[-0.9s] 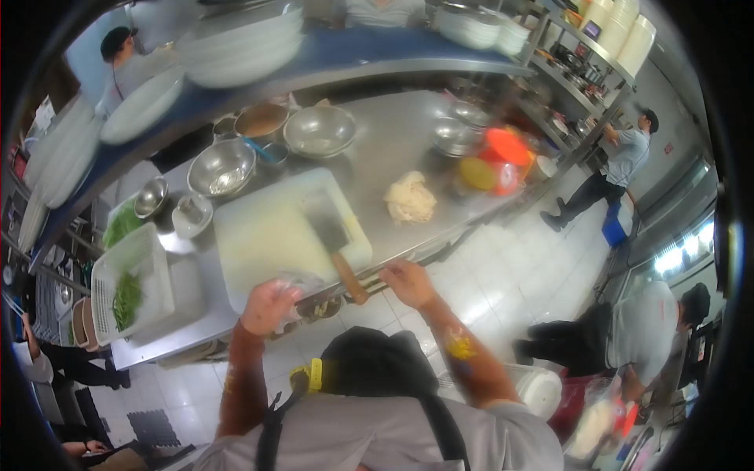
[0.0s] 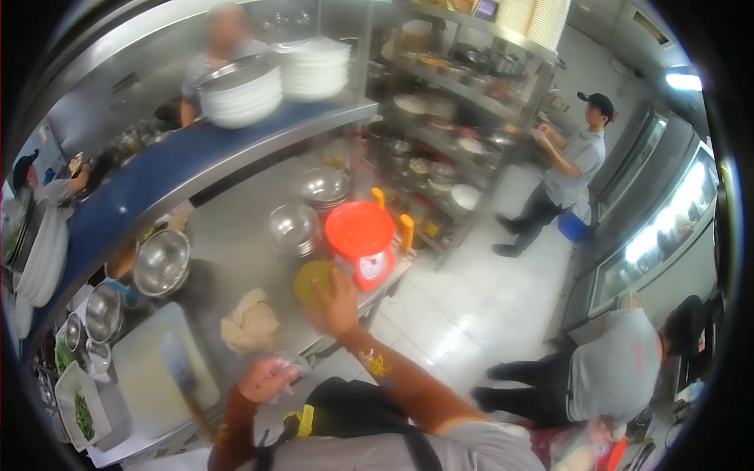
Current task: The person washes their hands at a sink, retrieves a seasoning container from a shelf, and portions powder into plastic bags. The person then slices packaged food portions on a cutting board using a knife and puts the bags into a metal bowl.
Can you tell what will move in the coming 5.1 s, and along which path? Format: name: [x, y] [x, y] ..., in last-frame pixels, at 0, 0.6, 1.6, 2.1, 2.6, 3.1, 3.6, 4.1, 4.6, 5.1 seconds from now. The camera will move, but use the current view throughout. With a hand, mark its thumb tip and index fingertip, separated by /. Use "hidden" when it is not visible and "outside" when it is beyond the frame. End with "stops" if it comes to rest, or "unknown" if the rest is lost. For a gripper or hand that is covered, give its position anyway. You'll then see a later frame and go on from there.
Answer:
dark container with yellow lid: [316, 285] [457, 253] outside outside hidden hidden hidden hidden hidden hidden
clear plastic bag: [289, 372] [435, 243] [459, 144] [407, 110] [378, 106] [350, 93] [329, 93] [310, 107] [296, 107] [326, 120]
left hand: [293, 373]/[297, 373] [435, 253]/[431, 259] [463, 143]/[463, 146] [411, 108]/[411, 113] [381, 104]/[381, 109] [348, 93]/[350, 97] [331, 92]/[333, 96] [315, 105]/[313, 110] [301, 107]/[301, 113] [326, 115]/[328, 121]
right hand: [306, 310]/[315, 281] [447, 287]/[448, 259] outside outside outside outside [337, 22]/[333, 13] [309, 78]/[299, 81] [281, 109]/[281, 112] [283, 195]/[277, 199]

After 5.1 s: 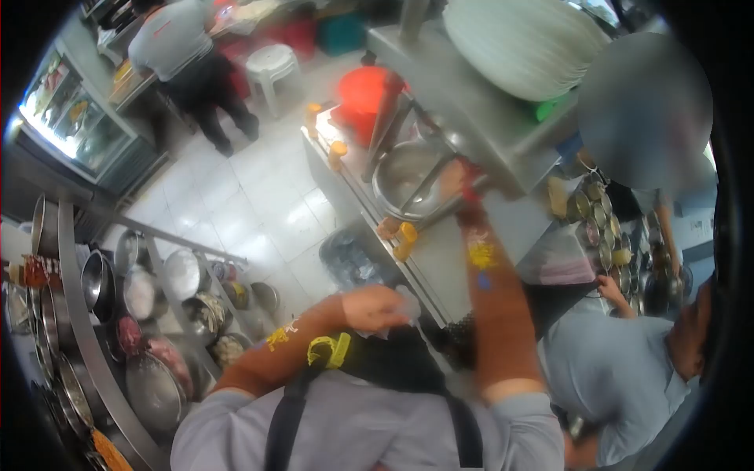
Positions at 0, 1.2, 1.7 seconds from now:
clear plastic bag: [403, 309] [514, 254] [495, 252]
left hand: [406, 321]/[397, 317] [497, 275]/[494, 265] [482, 265]/[488, 238]
right hand: [448, 160]/[454, 161] [538, 241]/[534, 226] [512, 249]/[511, 231]

